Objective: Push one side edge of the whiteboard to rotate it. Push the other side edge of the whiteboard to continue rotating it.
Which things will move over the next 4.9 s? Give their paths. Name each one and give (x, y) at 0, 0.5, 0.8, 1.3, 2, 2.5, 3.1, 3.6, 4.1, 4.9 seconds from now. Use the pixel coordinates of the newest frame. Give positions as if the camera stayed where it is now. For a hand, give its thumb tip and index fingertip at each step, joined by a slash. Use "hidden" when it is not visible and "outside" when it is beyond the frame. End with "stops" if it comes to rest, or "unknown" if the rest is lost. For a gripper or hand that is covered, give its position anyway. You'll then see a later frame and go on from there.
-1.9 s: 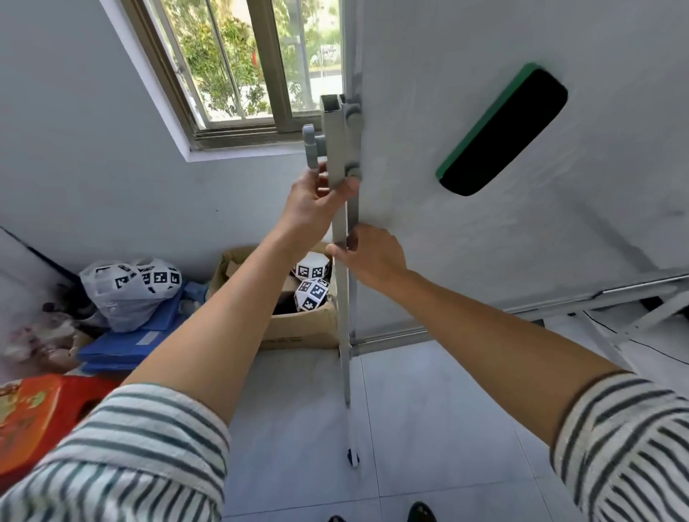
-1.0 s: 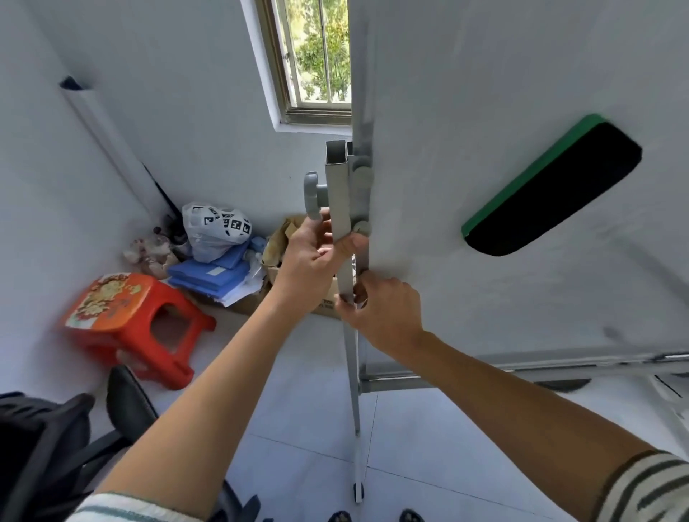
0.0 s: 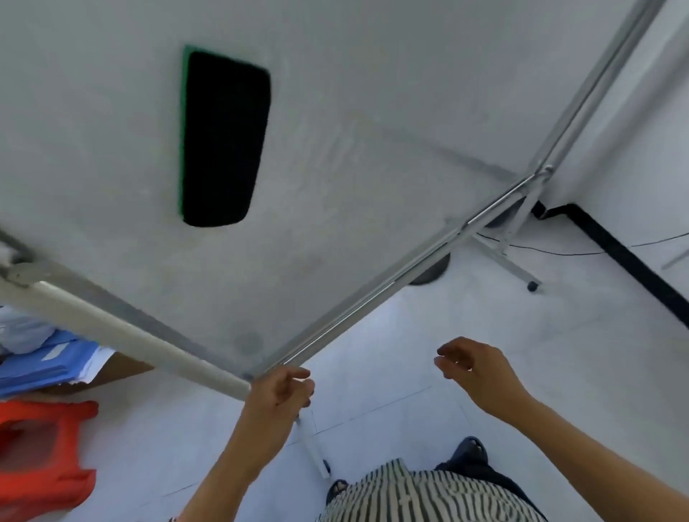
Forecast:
wheeled whiteboard with metal frame: (312, 151) (312, 151) (312, 151) (312, 151) outside outside outside outside outside hidden
left hand: (309, 383)/(313, 379) (575, 263)/(575, 260) (614, 194)/(608, 192) (665, 51)/(660, 51) outside outside outside outside outside unknown
right hand: (435, 361)/(438, 357) (684, 322)/(684, 320) outside outside (616, 58)/(600, 51) (684, 80)/(677, 73) outside outside outside outside

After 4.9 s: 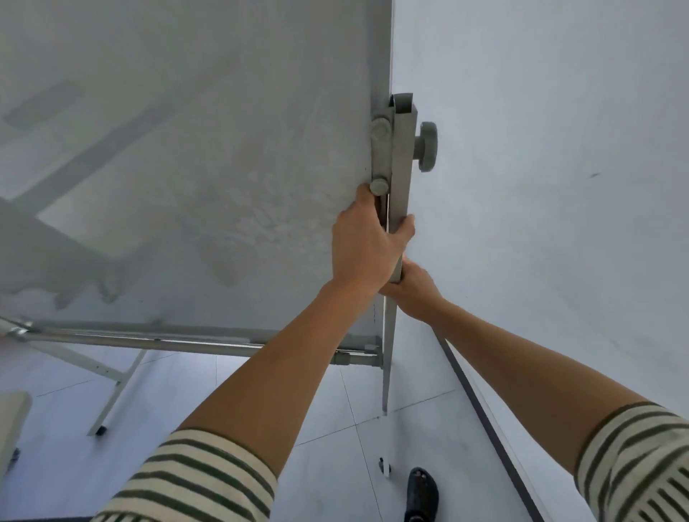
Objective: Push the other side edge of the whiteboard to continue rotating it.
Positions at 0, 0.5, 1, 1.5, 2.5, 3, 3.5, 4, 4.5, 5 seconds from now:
wheeled whiteboard with metal frame: (194, 172) (259, 314) hidden hidden hidden hidden hidden hidden hidden hidden
left hand: (412, 210)/(383, 196) (616, 411)/(544, 359) unknown
right hand: (374, 285)/(377, 270) (484, 425)/(477, 417) outside outside unknown

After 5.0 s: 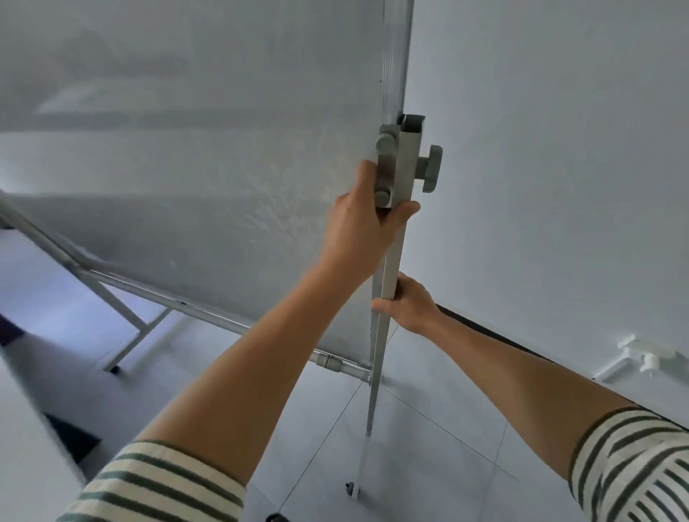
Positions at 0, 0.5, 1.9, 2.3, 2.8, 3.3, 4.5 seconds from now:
wheeled whiteboard with metal frame: (215, 167) (273, 211) outside outside hidden hidden hidden
left hand: (416, 202)/(383, 189) (600, 276)/(550, 247) unknown
right hand: (371, 303)/(379, 295) (474, 364)/(477, 349) outside unknown

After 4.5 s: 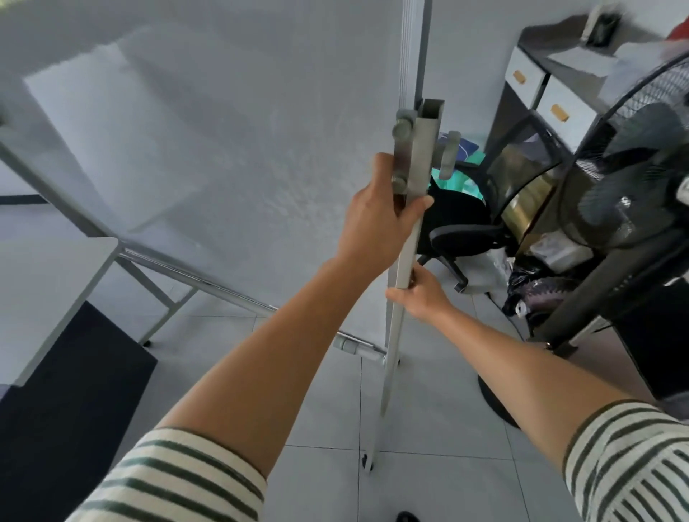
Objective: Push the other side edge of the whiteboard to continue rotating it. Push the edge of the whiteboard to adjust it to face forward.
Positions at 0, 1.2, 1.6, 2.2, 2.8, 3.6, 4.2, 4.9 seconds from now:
wheeled whiteboard with metal frame: (226, 156) (466, 504) outside hidden hidden (607, 320) stops
right hand: (385, 293)/(396, 283) outside outside unknown

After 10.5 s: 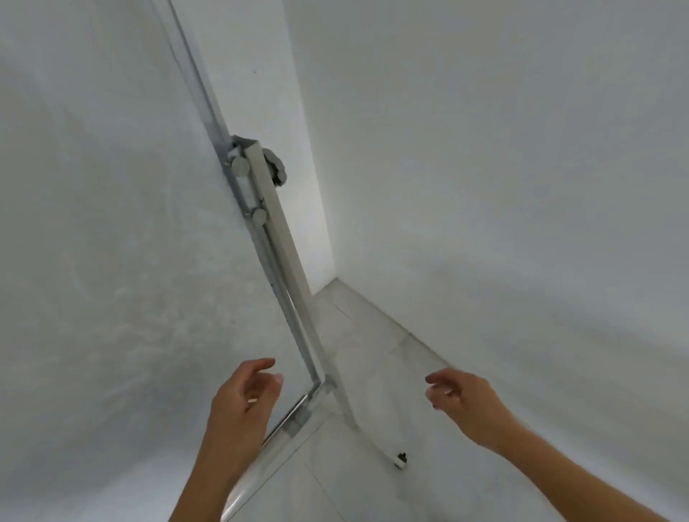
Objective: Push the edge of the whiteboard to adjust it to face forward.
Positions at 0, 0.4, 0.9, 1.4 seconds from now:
wheeled whiteboard with metal frame: (124, 285) (124, 285) outside outside
left hand: (283, 378)/(283, 364) (274, 259)/(258, 244) (289, 228)/(277, 228) (364, 288)/(349, 290)
right hand: (429, 393)/(425, 387) (304, 308)/(294, 267) (308, 320)/(289, 297) (365, 378)/(352, 349)

